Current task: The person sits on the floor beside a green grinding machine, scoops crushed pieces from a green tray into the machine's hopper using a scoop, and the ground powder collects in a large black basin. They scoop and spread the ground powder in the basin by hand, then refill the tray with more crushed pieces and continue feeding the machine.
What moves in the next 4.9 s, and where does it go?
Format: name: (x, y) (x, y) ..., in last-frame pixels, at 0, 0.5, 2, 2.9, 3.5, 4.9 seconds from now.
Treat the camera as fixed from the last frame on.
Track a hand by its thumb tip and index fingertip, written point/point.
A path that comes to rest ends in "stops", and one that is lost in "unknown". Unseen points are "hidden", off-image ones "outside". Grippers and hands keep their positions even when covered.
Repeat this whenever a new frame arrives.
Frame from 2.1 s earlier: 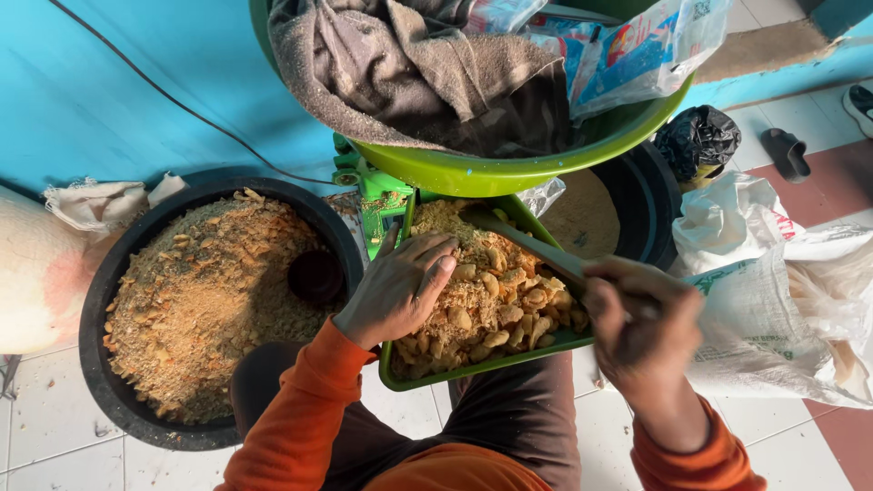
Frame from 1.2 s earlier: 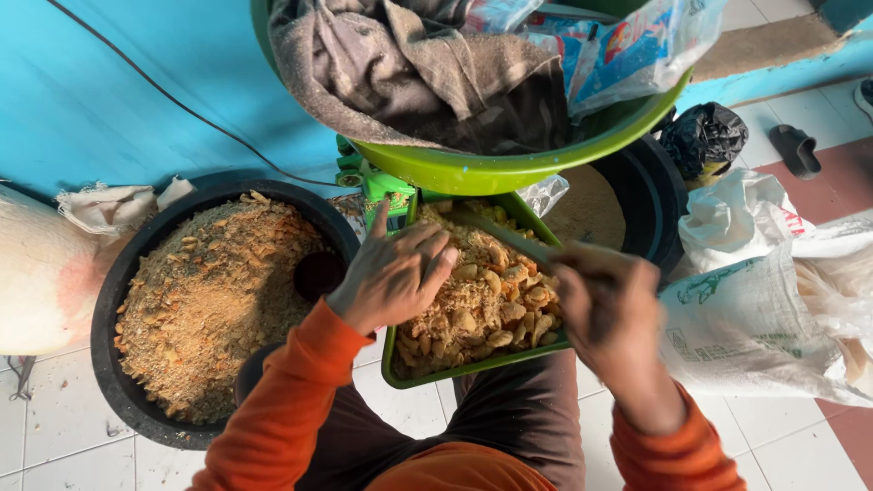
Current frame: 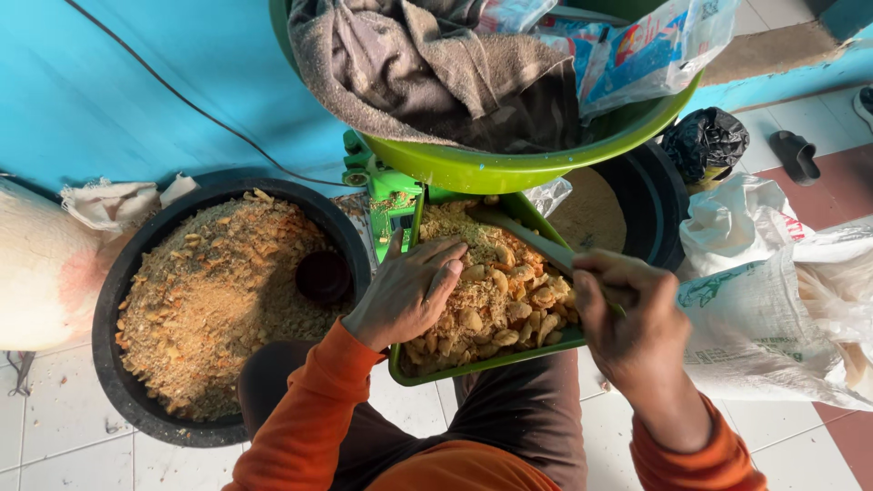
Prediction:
long wooden spatula: (548, 248) (556, 257) (556, 255) (606, 252) (584, 245) (545, 243)
left hand: (454, 267)/(455, 275) (452, 271)/(460, 253) (451, 271)/(458, 259) (454, 274)/(455, 267) (473, 238)/(435, 258) (449, 267)/(457, 254)
right hand: (592, 277)/(638, 274) (593, 288)/(635, 288) (619, 283)/(645, 283) (681, 258)/(725, 260) (656, 273)/(697, 274) (574, 276)/(606, 270)

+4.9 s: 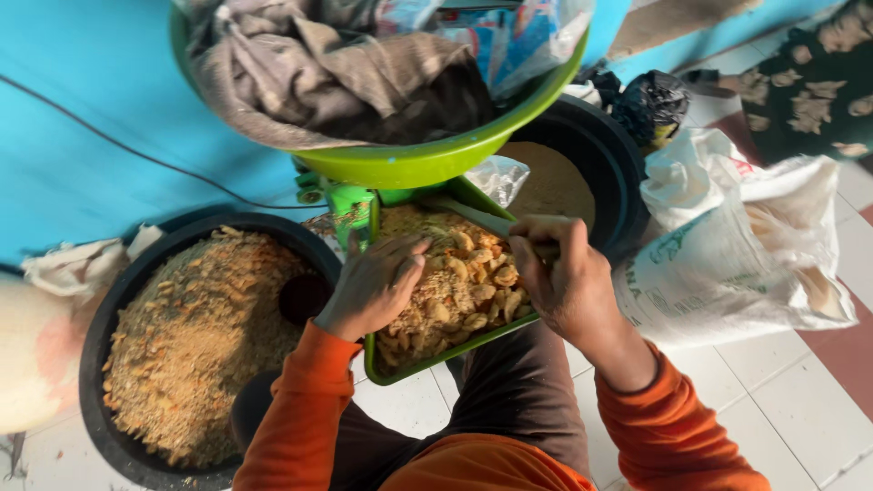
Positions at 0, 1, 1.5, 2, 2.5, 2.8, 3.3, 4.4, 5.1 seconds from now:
long wooden spatula: (491, 222) (482, 230) (515, 234) (453, 235) (511, 233) (524, 212) (518, 238) (474, 235) (529, 242)
left hand: (415, 265)/(422, 251) (417, 267)/(421, 256) (423, 279)/(422, 277) (421, 278)/(426, 259) (422, 276)/(423, 266) (423, 271)/(427, 247) (423, 277)/(425, 272) (424, 277)/(425, 268) (427, 272)/(430, 252)
right hand: (525, 249)/(551, 237) (516, 259)/(537, 251) (586, 254)/(617, 245) (502, 269)/(525, 262) (561, 246)/(598, 239) (566, 209)/(593, 190) (556, 251)/(587, 249) (526, 263)/(548, 257) (595, 261)/(628, 257)

